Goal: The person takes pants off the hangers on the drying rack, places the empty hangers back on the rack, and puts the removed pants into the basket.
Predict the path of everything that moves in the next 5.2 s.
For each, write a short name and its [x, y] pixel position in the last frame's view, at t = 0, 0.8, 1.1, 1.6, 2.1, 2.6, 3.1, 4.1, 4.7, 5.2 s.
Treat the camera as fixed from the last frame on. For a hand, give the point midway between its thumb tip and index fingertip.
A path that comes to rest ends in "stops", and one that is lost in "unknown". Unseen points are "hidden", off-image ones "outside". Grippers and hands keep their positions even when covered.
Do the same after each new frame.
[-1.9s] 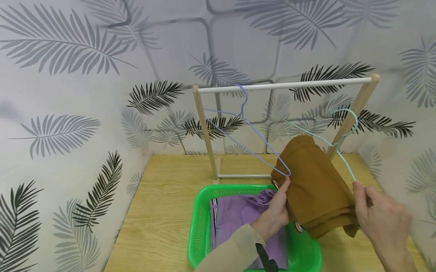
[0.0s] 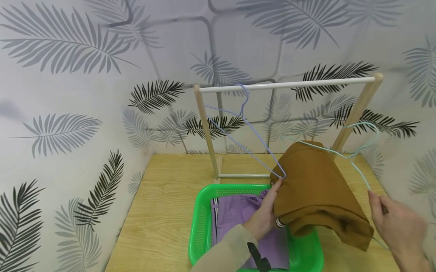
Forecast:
brown folded pants: [315, 193] [301, 210] [297, 214] [283, 215] [268, 217] [258, 217] [251, 216] [247, 216] [245, 215] [256, 211]
mint green hanger: [343, 165] [352, 160] [351, 159] [347, 156] [343, 152] [342, 148] [337, 141] [331, 125] [325, 121] [323, 121]
left hand: [281, 178] [277, 188] [274, 192] [262, 193] [247, 197] [238, 195] [232, 194] [228, 194] [228, 193] [237, 189]
right hand: [366, 200] [368, 194] [369, 193] [366, 192] [362, 188] [362, 184] [359, 178] [353, 160] [349, 153] [347, 153]

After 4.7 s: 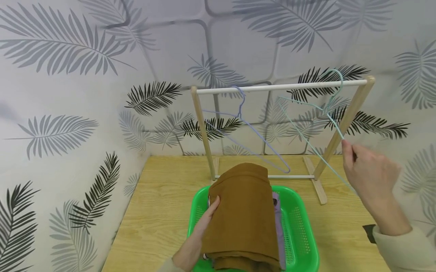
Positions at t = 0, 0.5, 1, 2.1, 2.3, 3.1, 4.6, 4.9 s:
brown folded pants: [241, 216] [252, 212] [253, 216] [243, 221] stops
left hand: [225, 194] [234, 190] [234, 193] [220, 200] [219, 201] [210, 195] [251, 212] unknown

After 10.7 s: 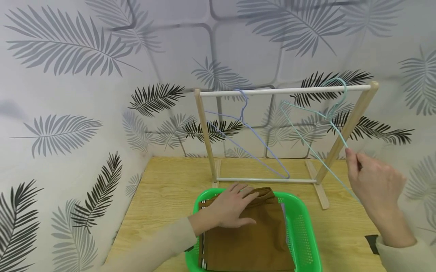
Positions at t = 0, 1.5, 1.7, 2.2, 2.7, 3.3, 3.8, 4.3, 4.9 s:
left hand: [255, 201] [208, 153] [209, 151] [211, 150] stops
right hand: [347, 163] [343, 162] [344, 162] [344, 161] [345, 159] [346, 155] [346, 152] stops

